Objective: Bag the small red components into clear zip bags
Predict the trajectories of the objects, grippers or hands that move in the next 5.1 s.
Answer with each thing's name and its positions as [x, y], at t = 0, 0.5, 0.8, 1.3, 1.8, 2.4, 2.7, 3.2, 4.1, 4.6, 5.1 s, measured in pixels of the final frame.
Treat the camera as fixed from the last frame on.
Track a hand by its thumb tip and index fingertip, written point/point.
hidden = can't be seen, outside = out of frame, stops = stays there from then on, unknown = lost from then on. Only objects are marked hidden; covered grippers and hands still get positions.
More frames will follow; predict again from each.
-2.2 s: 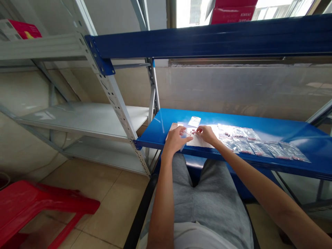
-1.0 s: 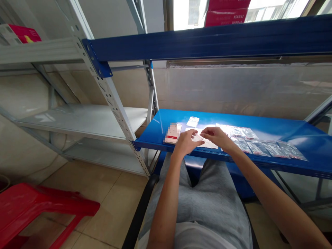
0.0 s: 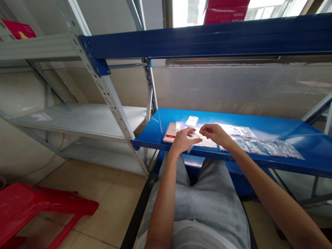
clear zip bag: [191, 142] [187, 140] [184, 139] [183, 139] [181, 139] [183, 140] [182, 140] [181, 140] [179, 140] [179, 140] [183, 139]
left hand: [203, 140]/[197, 131] [198, 137]/[192, 130] [195, 137]/[189, 130] [193, 137]/[188, 130] [191, 137]/[186, 129] [194, 137]/[188, 129] [194, 137]/[188, 129] [192, 136]/[187, 129] [189, 136]/[184, 129] [189, 136]/[185, 128] [194, 137]/[188, 129]
right hand: [200, 131]/[200, 135] [198, 130]/[196, 130] [194, 130]/[193, 131] [195, 130]/[193, 131] [197, 126]/[198, 129] [190, 132]/[190, 135] [191, 130]/[191, 134] [198, 130]/[198, 132] [190, 135]/[188, 135] [192, 131]/[191, 132] [192, 124]/[194, 127]

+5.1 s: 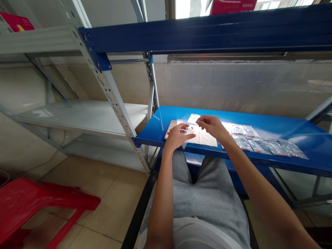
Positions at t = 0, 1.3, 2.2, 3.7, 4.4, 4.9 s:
clear zip bag: [185, 137] [182, 137] [180, 137] [206, 139] [210, 136] [209, 137]
left hand: [196, 135]/[190, 127] [192, 132]/[187, 126] [190, 130]/[185, 126] [204, 130]/[203, 131] [207, 127]/[206, 128] [208, 129]/[208, 131]
right hand: [195, 121]/[196, 125] [192, 130]/[190, 130] [194, 129]/[192, 129] [212, 132]/[212, 135] [217, 128]/[217, 132] [216, 130]/[217, 134]

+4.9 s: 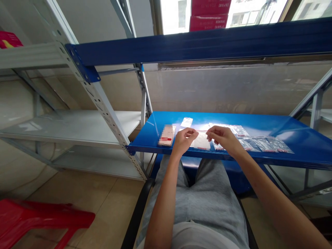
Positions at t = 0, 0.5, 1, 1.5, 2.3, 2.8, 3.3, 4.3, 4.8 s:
clear zip bag: [201, 140] [202, 142] [203, 143] [208, 137] [217, 141] [255, 123] [250, 129] stops
clear zip bag: [187, 122] [187, 122] [187, 122] [187, 122] [187, 122] [187, 122] [187, 122] [204, 120] [203, 129]
left hand: [198, 132]/[199, 133] [201, 134]/[202, 135] [202, 135]/[202, 136] [202, 132]/[203, 134] [212, 137]/[207, 130] [250, 127]/[249, 123] [229, 123]/[231, 121] [198, 123]/[201, 119] [199, 131]/[197, 127]
right hand: [206, 133]/[207, 137] [203, 134]/[204, 137] [203, 136]/[203, 139] [212, 128]/[211, 131] [217, 136]/[218, 131] [257, 127]/[259, 122] [254, 129]/[254, 125] [212, 125]/[213, 122] [208, 130]/[211, 130]

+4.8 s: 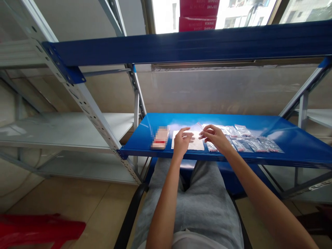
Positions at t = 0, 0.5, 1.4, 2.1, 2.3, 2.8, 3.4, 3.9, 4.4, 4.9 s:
clear zip bag: [196, 131] [189, 137] [168, 137] [167, 141] [166, 141] [167, 140] [171, 143] [168, 142] stops
left hand: [192, 133]/[191, 129] [189, 143]/[186, 132] [174, 143]/[169, 133] [173, 148]/[169, 139] [172, 150]/[169, 145] [175, 147]/[171, 138] [179, 147]/[175, 134] [176, 147]/[172, 135] stops
right hand: [201, 132]/[204, 132] [195, 138]/[199, 141] [187, 136]/[186, 135] [181, 134]/[179, 135] [182, 135]/[179, 136] [180, 132]/[180, 134] [177, 135]/[175, 137] [179, 134]/[177, 135] [180, 134]/[178, 135] [178, 131]/[177, 133]

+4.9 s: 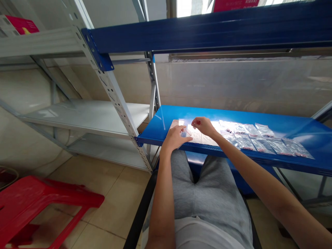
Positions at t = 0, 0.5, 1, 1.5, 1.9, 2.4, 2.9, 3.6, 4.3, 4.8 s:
right hand: [193, 124]/[192, 126] [191, 129]/[189, 131] [198, 125]/[196, 127] [195, 128]/[196, 129] [197, 126]/[196, 128] [191, 130]/[190, 133] [195, 134]/[194, 133] [190, 138]/[190, 139] [194, 133]/[192, 134] [194, 133]/[192, 133]

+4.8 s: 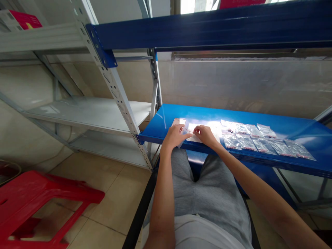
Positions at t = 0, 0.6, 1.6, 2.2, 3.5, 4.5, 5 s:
clear zip bag: [183, 135] [184, 135] [185, 137] [184, 137] [197, 139] [214, 133] [214, 134]
small red components: hidden hidden hidden hidden [197, 146] [213, 141] [214, 142]
left hand: [192, 135]/[188, 128] [193, 137]/[189, 126] [195, 136]/[190, 127] [195, 136]/[190, 126] [200, 132]/[199, 126] [212, 125]/[210, 127] [211, 124]/[211, 126]
right hand: [195, 132]/[194, 132] [198, 127]/[198, 126] [197, 131]/[195, 131] [197, 132]/[195, 132] [203, 133]/[203, 136] [223, 127]/[222, 125] [223, 126]/[222, 128]

